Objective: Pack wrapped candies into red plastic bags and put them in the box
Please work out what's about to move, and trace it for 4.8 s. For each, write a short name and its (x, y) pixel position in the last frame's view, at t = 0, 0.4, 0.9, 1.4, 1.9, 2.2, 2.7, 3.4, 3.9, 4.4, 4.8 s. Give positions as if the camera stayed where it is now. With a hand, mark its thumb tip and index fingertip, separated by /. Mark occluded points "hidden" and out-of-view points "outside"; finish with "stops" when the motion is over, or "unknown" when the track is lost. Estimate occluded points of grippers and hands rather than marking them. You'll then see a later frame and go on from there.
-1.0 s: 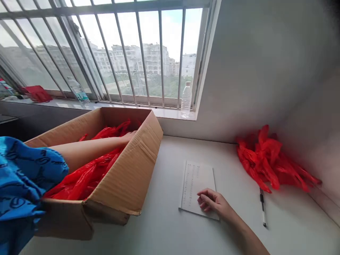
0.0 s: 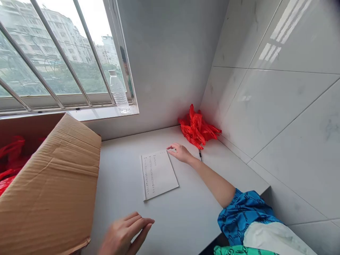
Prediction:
red plastic bag of candies: hidden (190, 125) (184, 135) (170, 147) (163, 171) (163, 174) (160, 170) (161, 167) (158, 176) (167, 169) (164, 176)
left hand: (150, 225)/(154, 228) (154, 222)/(158, 223) (154, 221)/(159, 223) (153, 214)/(157, 217) (151, 165)/(156, 159) (156, 166)/(157, 166) (151, 169)/(152, 159) (149, 166)/(148, 158) (139, 175)/(146, 168) (168, 188)/(171, 179) (154, 184)/(154, 190)
right hand: (170, 152)/(168, 151) (184, 137)/(183, 133) (184, 130)/(183, 132) (178, 143)/(179, 139) (170, 162)/(172, 162) (166, 164)/(165, 162) (170, 167)/(170, 158) (176, 160)/(177, 154) (166, 169)/(165, 170) (169, 191)/(162, 174) (172, 173)/(172, 174)

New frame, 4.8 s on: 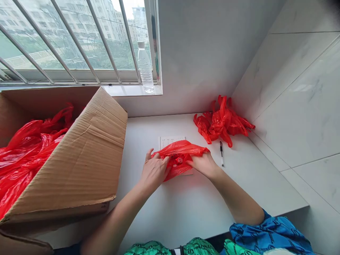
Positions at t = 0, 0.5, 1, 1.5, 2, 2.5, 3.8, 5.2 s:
left hand: (168, 164)/(167, 169) (172, 181)/(164, 185) (168, 166)/(166, 168) (168, 160)/(167, 165) (169, 167)/(169, 165) (173, 162)/(171, 156) (167, 157)/(166, 163) (169, 171)/(169, 165)
right hand: (187, 158)/(186, 158) (178, 164)/(177, 162) (178, 162)/(174, 162) (175, 165)/(173, 160) unknown

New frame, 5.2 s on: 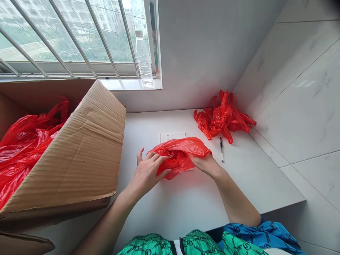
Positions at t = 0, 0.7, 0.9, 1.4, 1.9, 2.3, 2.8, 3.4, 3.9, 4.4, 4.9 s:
red plastic bag of candies: (178, 156) (177, 154) (175, 153) (178, 146) (178, 154) (177, 152) (175, 153) stops
left hand: (169, 167)/(169, 161) (157, 162)/(156, 162) (141, 138)/(143, 137) (150, 118)/(143, 98) (178, 136)/(176, 120) (178, 136)/(178, 126) (169, 128)/(172, 123) (154, 138)/(150, 131) (173, 151)/(172, 139) (173, 152)/(171, 141) (172, 152)/(172, 143)

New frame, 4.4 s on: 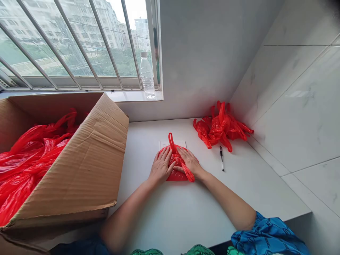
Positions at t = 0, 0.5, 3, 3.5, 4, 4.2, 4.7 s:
red plastic bag of candies: (203, 130) (203, 130) (203, 130) (203, 130) (203, 130) (203, 128) (186, 138)
right hand: (174, 167)/(176, 148) (174, 167)/(175, 150) (176, 167)/(175, 171) (177, 165)/(177, 168) (191, 139)/(190, 138) (199, 136)/(202, 133) (199, 133)/(195, 130)

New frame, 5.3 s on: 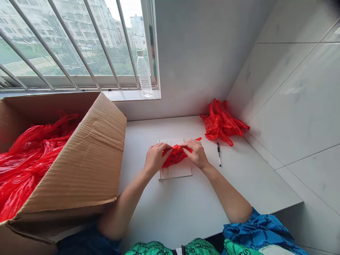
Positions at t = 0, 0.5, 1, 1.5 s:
left hand: (170, 150)/(171, 151) (159, 144)/(160, 146) (166, 146)/(165, 149) (170, 147)/(172, 145)
right hand: (182, 147)/(179, 148) (194, 143)/(193, 145) (180, 156)/(181, 155) (188, 148)/(188, 149)

